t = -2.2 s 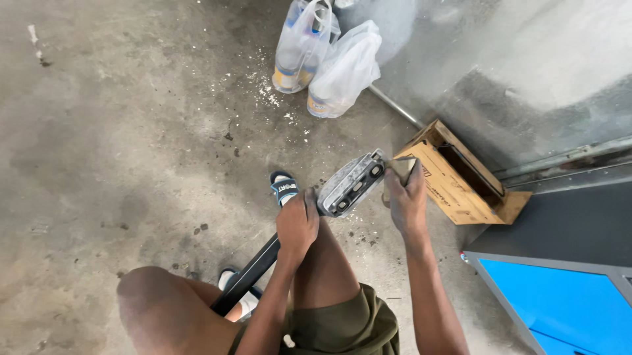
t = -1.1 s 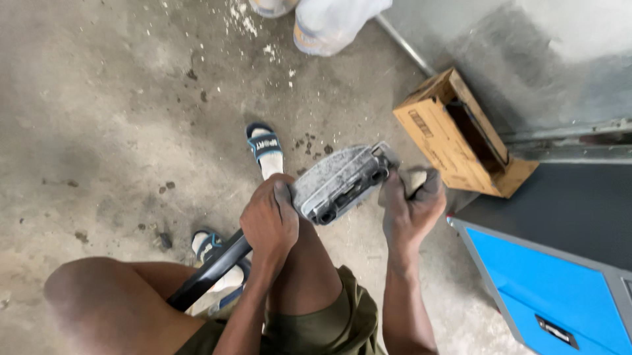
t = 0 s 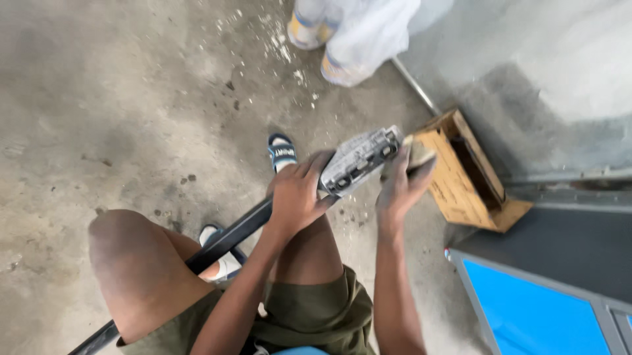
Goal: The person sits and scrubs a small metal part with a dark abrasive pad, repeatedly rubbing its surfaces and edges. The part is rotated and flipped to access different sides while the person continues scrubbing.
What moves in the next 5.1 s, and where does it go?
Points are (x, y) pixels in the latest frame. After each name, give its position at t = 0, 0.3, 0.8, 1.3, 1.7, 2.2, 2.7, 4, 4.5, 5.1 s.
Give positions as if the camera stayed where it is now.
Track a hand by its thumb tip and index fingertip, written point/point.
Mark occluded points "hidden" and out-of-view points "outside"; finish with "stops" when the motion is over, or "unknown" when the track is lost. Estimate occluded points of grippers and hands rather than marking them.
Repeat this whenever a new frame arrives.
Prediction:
long black rail with grey metal end: (357, 162) (362, 158) (365, 156) (363, 152) (363, 152) (363, 149) (354, 152) (363, 144) (359, 135) (364, 139)
folded abrasive pad: (417, 156) (349, 200) (309, 211) (308, 203) (315, 175) (320, 167) (314, 170) (326, 177) (326, 169) (335, 171)
left hand: (338, 195)/(330, 150) (320, 189)/(320, 155) (293, 200)/(300, 199) (310, 195)/(308, 185) (329, 181)/(325, 166) (333, 169)/(317, 160) (320, 170)/(313, 164) (331, 180)/(320, 166) (328, 167)/(312, 151) (338, 171)/(319, 144)
right hand: (406, 150)/(413, 149) (332, 196)/(334, 196) (303, 226)/(308, 216) (389, 187)/(385, 186) (381, 178)/(385, 165) (418, 129)/(387, 114) (400, 122)/(381, 123) (409, 118)/(387, 116) (408, 112)/(385, 106) (411, 108)/(392, 91)

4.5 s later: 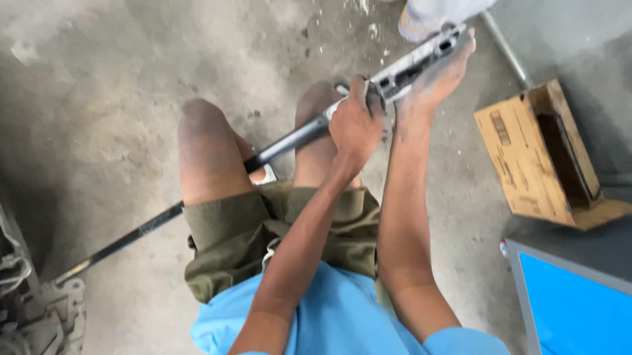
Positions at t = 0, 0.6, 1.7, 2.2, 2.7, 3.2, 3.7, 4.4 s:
long black rail with grey metal end: (415, 65) (420, 72) (437, 92) (430, 99) (430, 97) (427, 110) (428, 92) (434, 96)
folded abrasive pad: (372, 97) (383, 104) (375, 112) (390, 119) (389, 107) (438, 75) (401, 83) (418, 85)
left hand: (374, 93)/(361, 76) (385, 104)/(371, 73) (379, 116)/(374, 100) (393, 131)/(396, 113) (393, 117)/(394, 101) (438, 85)/(441, 62) (408, 93)/(396, 82) (425, 95)/(418, 82)
right hand: (475, 41)/(450, 33) (481, 39)/(462, 18) (524, 76)/(478, 62) (507, 91)/(461, 77) (498, 101)/(450, 78) (422, 98)/(407, 76) (371, 85)/(348, 67) (513, 76)/(475, 59)

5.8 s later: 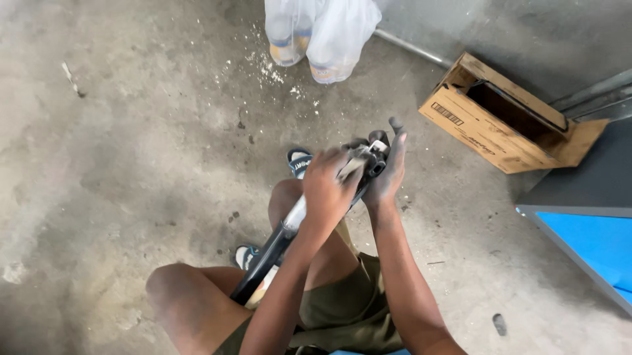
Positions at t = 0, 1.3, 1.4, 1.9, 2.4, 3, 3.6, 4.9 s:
long black rail with grey metal end: (363, 164) (346, 180) (351, 171) (347, 171) (350, 175) (350, 175) (351, 168) (367, 154)
folded abrasive pad: (350, 168) (321, 201) (332, 181) (326, 190) (329, 195) (331, 197) (336, 187) (356, 160)
left hand: (361, 168)/(355, 159) (336, 195)/(327, 193) (347, 177)/(335, 172) (335, 187)/(332, 179) (338, 192)/(336, 183) (339, 199)/(334, 192) (342, 187)/(335, 183) (361, 163)/(358, 153)
right hand: (408, 137)/(393, 119) (396, 149)/(381, 133) (397, 147)/(381, 132) (393, 145)/(376, 130) (394, 147)/(378, 130) (399, 147)/(380, 127) (400, 142)/(381, 125) (399, 123)/(391, 110)

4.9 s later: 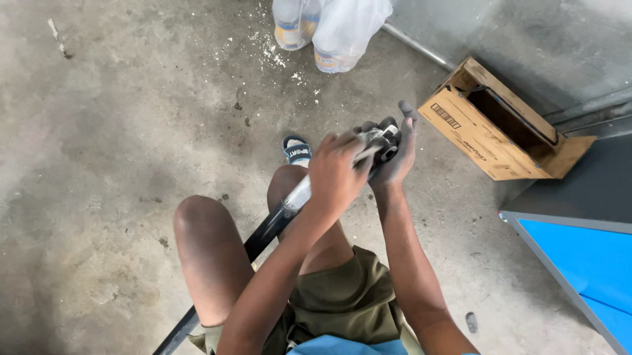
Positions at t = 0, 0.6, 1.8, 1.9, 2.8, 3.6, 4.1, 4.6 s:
long black rail with grey metal end: (373, 148) (365, 150) (371, 152) (381, 145) (352, 153) (342, 150) stops
folded abrasive pad: (365, 153) (349, 169) (357, 168) (383, 141) (297, 166) (283, 154) (269, 152) (276, 150)
left hand: (370, 156)/(368, 146) (357, 168)/(354, 157) (368, 166)/(362, 160) (384, 148)/(382, 137) (299, 159)/(299, 154) (288, 147)/(288, 144) (271, 130)/(275, 128) (280, 132)/(282, 130)
right hand: (411, 120)/(404, 106) (409, 125)/(403, 111) (423, 126)/(404, 112) (427, 121)/(407, 107) (390, 116)/(376, 79) (405, 37)/outside (360, 198)/(365, 199) (337, 210)/(340, 212)

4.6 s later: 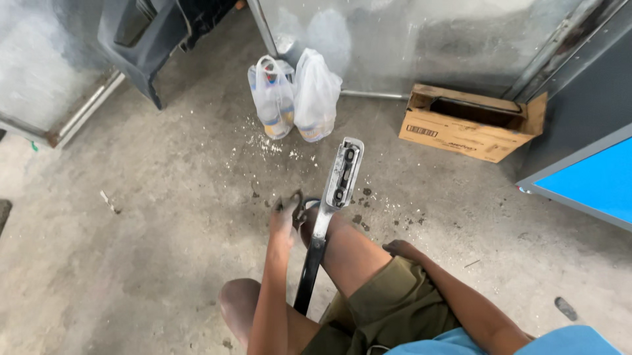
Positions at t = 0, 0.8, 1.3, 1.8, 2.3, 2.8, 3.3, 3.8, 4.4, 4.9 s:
long black rail with grey metal end: (343, 175) (343, 175) (343, 175) (343, 175) (349, 173) (346, 172) (350, 168) (340, 162) (339, 164) (345, 173)
folded abrasive pad: (297, 207) (300, 215) (302, 214) (299, 209) (349, 211) (355, 208) (344, 203) (319, 197) (332, 196) (375, 220)
left hand: (295, 192)/(296, 190) (298, 203)/(297, 201) (300, 202)/(301, 199) (306, 204)/(305, 202) (348, 202)/(342, 203) (360, 206)/(346, 201) (353, 202)/(338, 199) (328, 192)/(333, 200) (338, 189)/(336, 197) (373, 213)/(364, 209)
right hand: (369, 241)/(374, 244) (371, 242)/(375, 247) (370, 245)/(372, 249) (380, 207)/(381, 212) (376, 125)/(358, 129) (380, 123)/(362, 130) (382, 126)/(364, 130) (365, 120)/(357, 119) (360, 116)/(346, 127) (376, 124)/(361, 128)

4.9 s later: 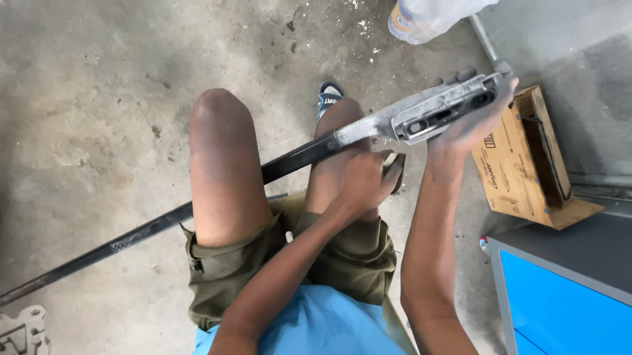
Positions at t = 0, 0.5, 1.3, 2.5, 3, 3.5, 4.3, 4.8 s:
long black rail with grey metal end: (440, 106) (442, 122) (435, 131) (415, 126) (421, 120) (424, 118) hidden hidden
folded abrasive pad: (393, 170) (392, 141) (410, 143) (366, 143) (374, 134) (384, 131) hidden hidden
left hand: (399, 163)/(393, 150) (392, 150)/(386, 134) (408, 151)/(417, 127) (363, 151)/(354, 143) (374, 142)/(378, 128) (388, 137)/(389, 119) unknown
right hand: (517, 88)/(495, 74) (521, 114)/(488, 94) (502, 122)/(480, 98) (496, 117)/(476, 84) (497, 114)/(478, 80) (499, 111)/(479, 78) unknown

